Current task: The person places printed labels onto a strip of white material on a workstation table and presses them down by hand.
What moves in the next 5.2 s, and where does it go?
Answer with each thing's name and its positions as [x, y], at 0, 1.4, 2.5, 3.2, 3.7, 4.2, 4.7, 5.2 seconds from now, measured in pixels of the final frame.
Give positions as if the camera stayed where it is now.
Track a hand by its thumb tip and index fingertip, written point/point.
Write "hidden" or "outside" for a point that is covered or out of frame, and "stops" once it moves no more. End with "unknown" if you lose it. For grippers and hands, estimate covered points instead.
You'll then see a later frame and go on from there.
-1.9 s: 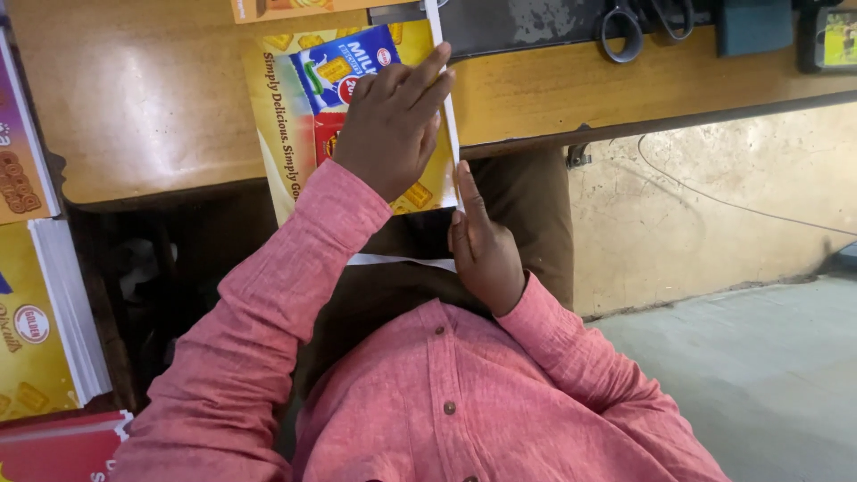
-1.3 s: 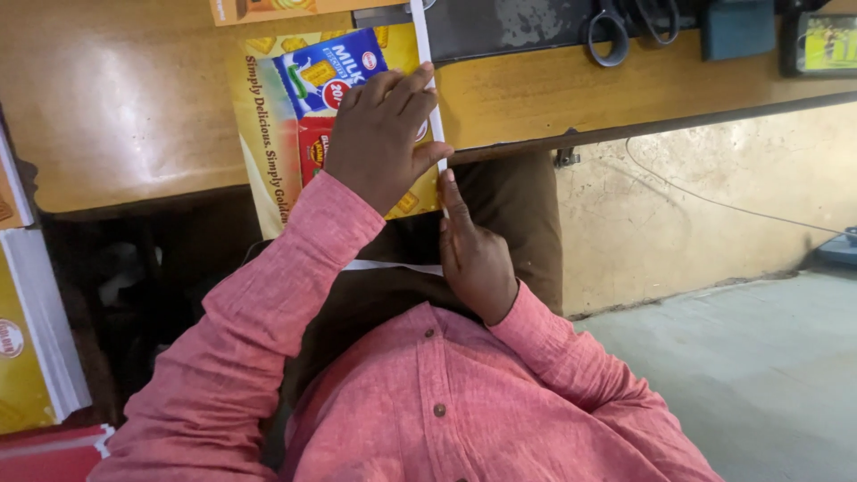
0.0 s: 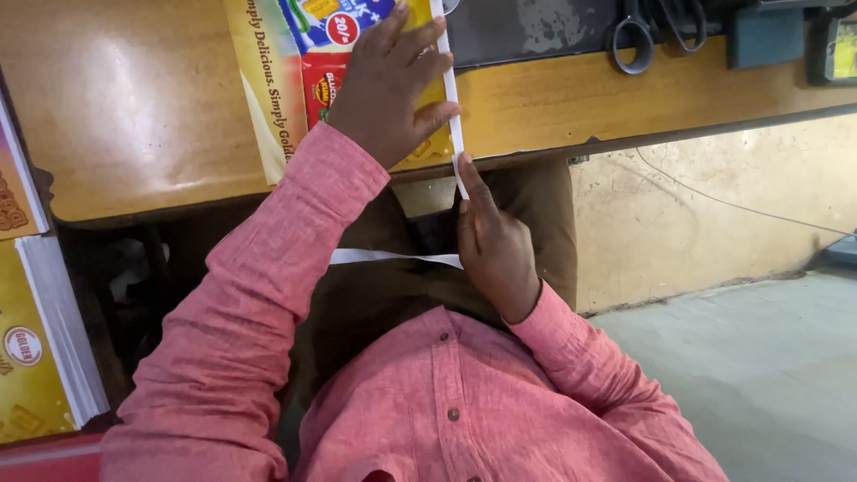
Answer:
yellow biscuit label: [335, 70] [321, 6] [313, 35] [332, 7] stops
red soy sauce label: [48, 463] [48, 463] [48, 463] [48, 463] [48, 463] outside outside [120, 159]
long white strip: [457, 134] [446, 81] [454, 130] [454, 122] [459, 142] [450, 159] [451, 155] [458, 147]
left hand: [455, 106]/[447, 65] [408, 50]/[429, 46] [465, 89]/[431, 68] [458, 155]/[456, 128] [146, 330]/[54, 309] [161, 462]/[65, 476] outside [187, 171]/[200, 128]
right hand: [467, 208]/[465, 160] [458, 104]/[449, 61] [469, 210]/[462, 156] [470, 212]/[464, 165] [469, 213]/[468, 173] [457, 218]/[458, 172] [463, 214]/[461, 173] [463, 215]/[467, 167]

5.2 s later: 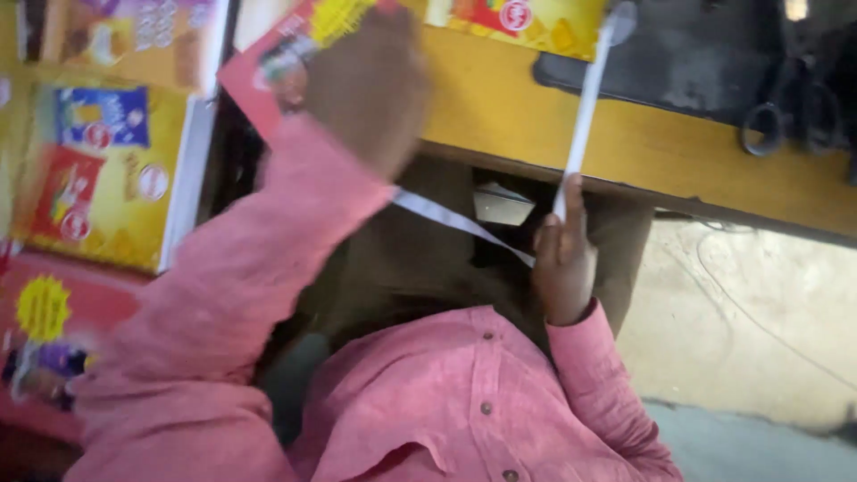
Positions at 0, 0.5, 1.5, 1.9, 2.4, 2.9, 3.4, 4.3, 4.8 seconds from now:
red soy sauce label: [305, 60] [447, 103] [447, 102] [445, 103] [444, 100] [442, 102] [441, 84] [441, 83] [484, 108]
long white strip: [576, 158] [578, 149] [581, 152] [581, 153] [580, 155] [577, 152] [580, 140] [579, 158] [573, 173]
left hand: [363, 86]/[388, 56] [569, 109]/[551, 84] [590, 146]/[599, 94] [581, 146]/[596, 98] [581, 144]/[596, 99] [579, 149]/[591, 98] [586, 126]/[594, 81] [449, 209]/[498, 131] [546, 209]/[550, 159]
right hand: [556, 219]/[575, 179] [553, 222]/[576, 182] [551, 227]/[579, 183] [552, 227]/[579, 184] [553, 228]/[576, 182] [552, 224]/[573, 180] [561, 210]/[582, 166] [571, 198]/[587, 159] [578, 204]/[581, 166]

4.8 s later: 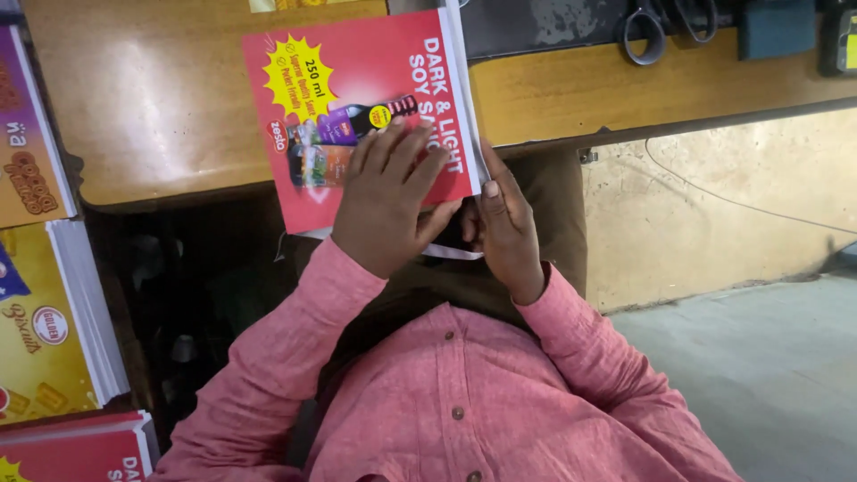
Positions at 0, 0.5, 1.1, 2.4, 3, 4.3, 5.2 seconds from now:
red soy sauce label: [362, 123] [371, 125] [367, 104] [368, 99] [363, 61] [359, 31] [355, 45]
long white strip: [475, 154] [476, 156] [476, 150] [472, 130] [472, 134] [468, 95] [476, 60]
left hand: [461, 202]/[445, 152] [465, 209]/[451, 161] [449, 121]/[452, 85] [472, 121]/[457, 70] [468, 84]/[455, 41] [443, 92]/[462, 80] [465, 121]/[467, 105]
right hand: [490, 186]/[483, 143] [495, 184]/[481, 144] [482, 189]/[483, 143] [477, 188]/[477, 145] [476, 177]/[481, 131] [482, 144]/[472, 100] [487, 89]/[472, 36]

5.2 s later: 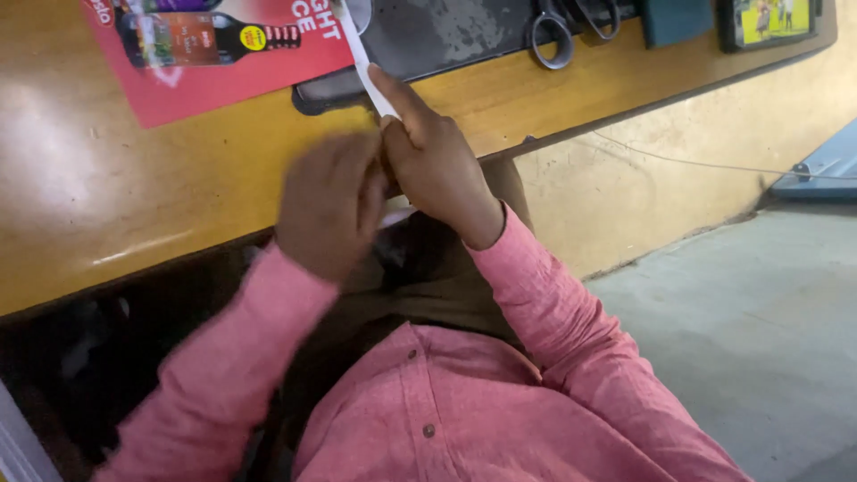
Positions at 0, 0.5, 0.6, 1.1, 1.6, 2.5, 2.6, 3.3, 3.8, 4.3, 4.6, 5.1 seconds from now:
long white strip: [379, 96] [380, 234] [378, 246] [424, 257] [399, 182] [406, 188] [407, 192] [408, 194] [398, 175] [389, 151] [394, 169] [403, 187]
left hand: [378, 167]/[378, 147] [252, 324]/[257, 318] [247, 369]/[234, 375] [316, 402]/[320, 400] [286, 288]/[286, 289] [407, 163]/[386, 120] [410, 168]/[387, 127] [411, 182]/[388, 157] [402, 154]/[380, 122] [389, 113]/[362, 91] [391, 120]/[366, 92] [396, 120]/[371, 77]
right hand: [396, 125]/[371, 70] [391, 142]/[379, 71] [385, 144]/[371, 70] [373, 174]/[339, 116] [418, 216]/[410, 168] [427, 255]/[416, 210] [434, 259]/[420, 215] [429, 261]/[417, 220] [420, 246]/[409, 200] [406, 217]/[399, 171] [404, 217]/[399, 166] [416, 235]/[410, 183]

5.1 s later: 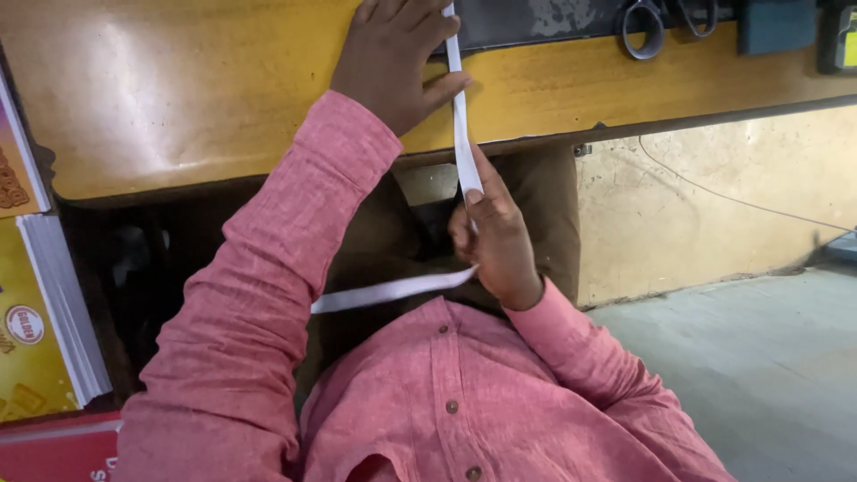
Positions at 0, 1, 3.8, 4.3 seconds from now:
long white strip: [463, 147] [460, 129] [450, 235] [402, 251]
left hand: [469, 81]/[455, 33] [465, 110]/[454, 67] [359, 263]/[362, 251] [280, 322]/[281, 315]
right hand: [471, 192]/[470, 146] [468, 198]/[467, 151] [593, 135]/[594, 153] [539, 147]/[555, 175]

